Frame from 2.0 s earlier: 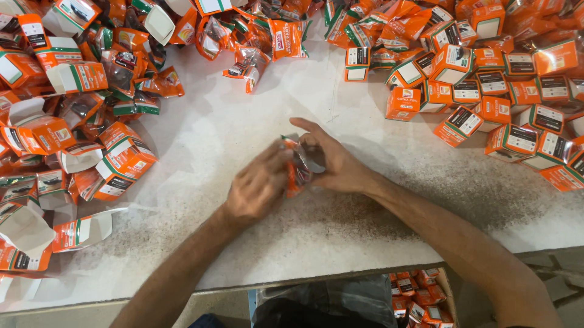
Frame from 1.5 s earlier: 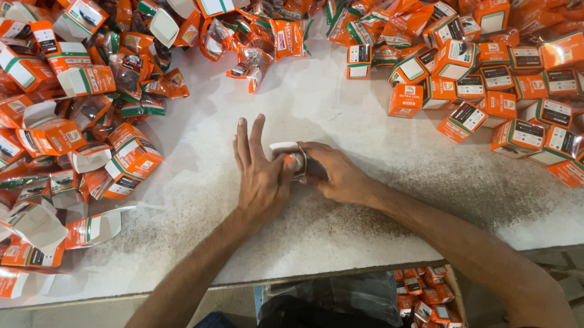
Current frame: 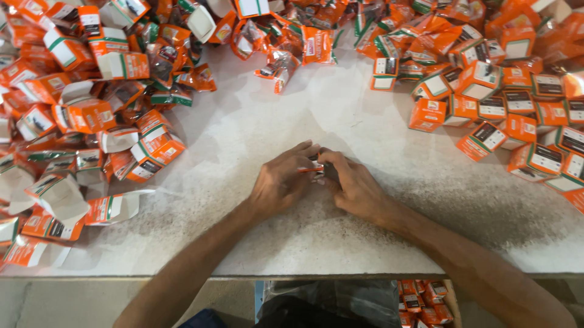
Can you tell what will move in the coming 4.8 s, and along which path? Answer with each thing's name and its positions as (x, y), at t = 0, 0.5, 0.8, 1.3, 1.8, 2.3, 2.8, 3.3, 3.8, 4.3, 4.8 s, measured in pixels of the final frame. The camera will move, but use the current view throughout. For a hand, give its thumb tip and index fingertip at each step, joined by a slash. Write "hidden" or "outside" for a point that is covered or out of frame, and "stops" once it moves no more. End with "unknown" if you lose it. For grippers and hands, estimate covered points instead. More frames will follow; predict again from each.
small orange carton: (315, 170) (350, 126) (399, 94) stops
small orange carton: (161, 138) (161, 138) (210, 130) (346, 142) (334, 152) (330, 159) (322, 155) (323, 157) (326, 157) (324, 152) (455, 75)
small orange carton: (141, 167) (141, 167) (141, 167) (141, 167) (141, 167) (141, 167) (141, 167) (141, 167) (141, 167) (141, 167) (289, 144)
orange plastic packet: (280, 67) (280, 67) (280, 67) (280, 67) (281, 101) (327, 155) (323, 158) hidden hidden hidden hidden
left hand: (310, 175)/(315, 164) (251, 161)/(247, 130) (228, 149)/(215, 125) (265, 96)/(250, 51) (280, 114)/(274, 79) (321, 174)/(326, 150) (318, 149)/(312, 142) (314, 147)/(313, 148) (319, 174)/(325, 151) (310, 180)/(323, 159) (283, 141)/(285, 122)
right hand: (325, 181)/(322, 159) (359, 142)/(353, 125) (325, 159)/(325, 126) (334, 155)/(353, 120) (321, 174)/(339, 134) (326, 176)/(335, 152) (318, 178)/(335, 138) (321, 179)/(326, 153) (322, 173)/(339, 147) (325, 174)/(329, 163) (310, 177)/(319, 127)

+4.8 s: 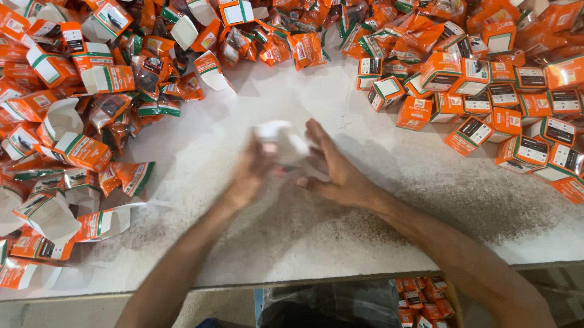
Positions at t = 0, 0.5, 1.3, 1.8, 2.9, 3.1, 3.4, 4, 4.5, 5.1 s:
small orange carton: (278, 149) (331, 141) (317, 151) (310, 154) (311, 156) (315, 155) (313, 150) (417, 49) stops
small orange carton: (211, 71) (211, 71) (211, 71) (211, 71) (211, 71) (211, 71) (211, 71) (318, 116) (327, 141) (320, 147)
orange plastic packet: (308, 50) (311, 56) (316, 153) hidden hidden hidden hidden hidden hidden hidden
orange plastic packet: hidden hidden (277, 47) (277, 47) (277, 47) (277, 47) (277, 47) (277, 47) (293, 80) (319, 149)
left hand: (274, 146)/(275, 126) (322, 72)/(322, 46) (314, 162)/(313, 151) (310, 150)/(306, 146) (308, 164)/(306, 156) (309, 171)/(313, 156) (307, 169)/(315, 154) (307, 104)/(310, 99) (297, 89)/(296, 66) (319, 160)/(319, 146)
right hand: (302, 180)/(309, 130) (327, 159)/(334, 121) (316, 175)/(317, 139) (315, 174)/(316, 147) (316, 172)/(320, 147) (317, 177)/(319, 143) (315, 175)/(319, 134) (317, 148)/(341, 102) (323, 161)/(328, 130) (321, 171)/(323, 137)

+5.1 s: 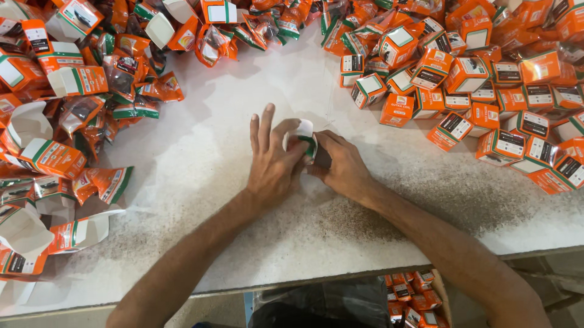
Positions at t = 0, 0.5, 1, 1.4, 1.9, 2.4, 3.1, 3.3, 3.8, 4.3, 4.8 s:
small orange carton: (305, 146) (298, 146) (299, 147) (308, 148) (306, 147) (428, 34) hidden hidden hidden hidden hidden
small orange carton: hidden hidden hidden hidden hidden hidden (321, 138) (314, 141) (316, 158) (302, 148) (302, 146)
orange plastic packet: (215, 45) (215, 45) (215, 45) (215, 45) (215, 45) (215, 45) (222, 47) (221, 54) (309, 151) (301, 149) (302, 146)
left hand: (304, 159)/(304, 145) (301, 144)/(300, 135) (293, 144)/(295, 142) (303, 159)/(304, 140) (302, 163)/(300, 157) (212, 64)/(206, 32) (230, 47)/(208, 8) (235, 73)/(232, 43) (298, 166)/(299, 158) (303, 145)/(288, 129) (298, 141)/(293, 143)
right hand: (307, 170)/(308, 136) (305, 166)/(311, 137) (308, 166)/(308, 127) (311, 165)/(314, 137) (308, 168)/(306, 123) (363, 97)/(412, 51) (310, 152)/(329, 117) (310, 156)/(325, 130) (314, 173)/(310, 147) (304, 171)/(305, 143) (304, 167)/(322, 122)

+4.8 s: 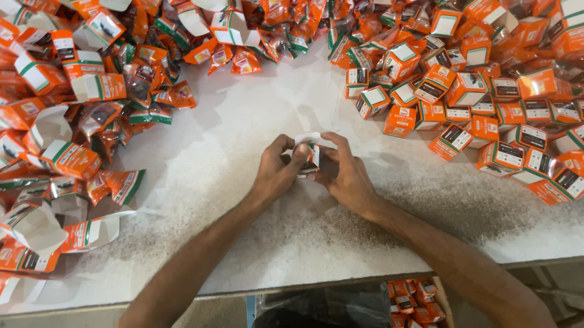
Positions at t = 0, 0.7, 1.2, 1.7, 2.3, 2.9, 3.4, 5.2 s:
small orange carton: (308, 155) (304, 159) (308, 164) (313, 167) (411, 152) hidden hidden hidden
small orange carton: (400, 121) (400, 121) (400, 121) (400, 121) (439, 124) hidden hidden hidden
left hand: (304, 150)/(299, 152) (291, 151)/(295, 154) (306, 177)/(306, 159) (298, 183)/(302, 176) (397, 162)/(404, 86) (406, 165)/(406, 108) outside outside/(255, 2)
right hand: (309, 175)/(327, 132) (313, 177)/(307, 152) (311, 177)/(320, 141) (308, 184)/(308, 138) (400, 166)/(417, 134) (463, 171)/(487, 142) (365, 210)/(355, 187) outside

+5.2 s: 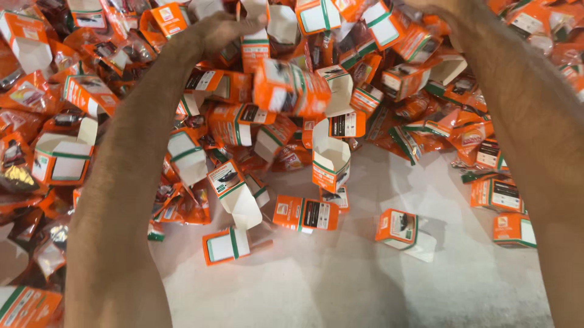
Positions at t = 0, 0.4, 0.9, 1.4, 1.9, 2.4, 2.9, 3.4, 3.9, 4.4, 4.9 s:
small orange carton: (399, 230) (399, 230) (399, 230) (399, 230) (399, 230) (439, 227) (398, 284) (376, 288) (369, 296) (359, 288) (361, 292)
orange plastic packet: hidden hidden hidden hidden (371, 213) (371, 213) (334, 164) outside (377, 312) (361, 293) hidden
left hand: (276, 21)/(264, 36) (275, 87)/(255, 94) outside/(383, 307) (284, 256)/(296, 229) (316, 270)/(335, 253) (313, 152)/(307, 107) (320, 180)/(337, 162) outside (360, 318)/(365, 301) (355, 283)/(343, 261) (345, 283)/(351, 278)
right hand: outside/(379, 1) (317, 30)/(315, 34) (388, 20)/(390, 39) (302, 64)/(304, 61) (387, 209)/(398, 158) (441, 237)/(452, 216) (405, 311)/(395, 258) (377, 314)/(380, 282) (367, 324)/(366, 282) (364, 318)/(381, 266) (380, 315)/(367, 284)

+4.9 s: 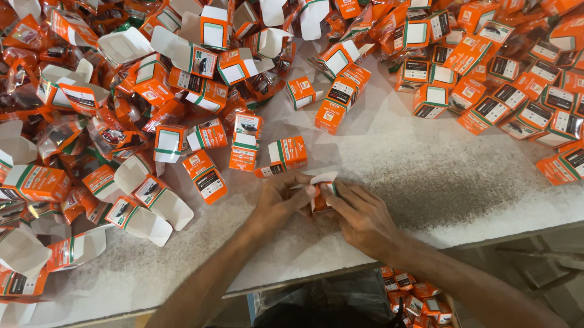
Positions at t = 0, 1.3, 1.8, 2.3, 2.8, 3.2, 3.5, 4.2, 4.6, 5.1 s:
small orange carton: (322, 195) (327, 200) (445, 142) (470, 136) stops
small orange carton: (287, 153) (287, 153) (292, 152) (328, 183) (325, 195) (330, 199) (332, 189) (335, 189) (325, 185) (327, 186)
orange plastic packet: (263, 84) (263, 84) (263, 84) (257, 76) (304, 149) (330, 201) (330, 189) (335, 191) (323, 188) hidden
left hand: (308, 189)/(315, 187) (321, 229)/(321, 216) (298, 168)/(311, 143) (264, 99)/(263, 71) (292, 166)/(290, 154) (325, 220)/(327, 193) (335, 198)/(332, 189) (331, 196)/(331, 185) (323, 184)/(319, 180) (317, 177)/(320, 174)
right hand: (343, 217)/(326, 187) (323, 217)/(338, 186) (371, 183)/(421, 147) (330, 210)/(351, 158) (334, 213)/(333, 180) (333, 215)/(335, 181) (330, 214)/(337, 178) (332, 213)/(348, 176) (333, 212)/(335, 178) (343, 211)/(331, 185)

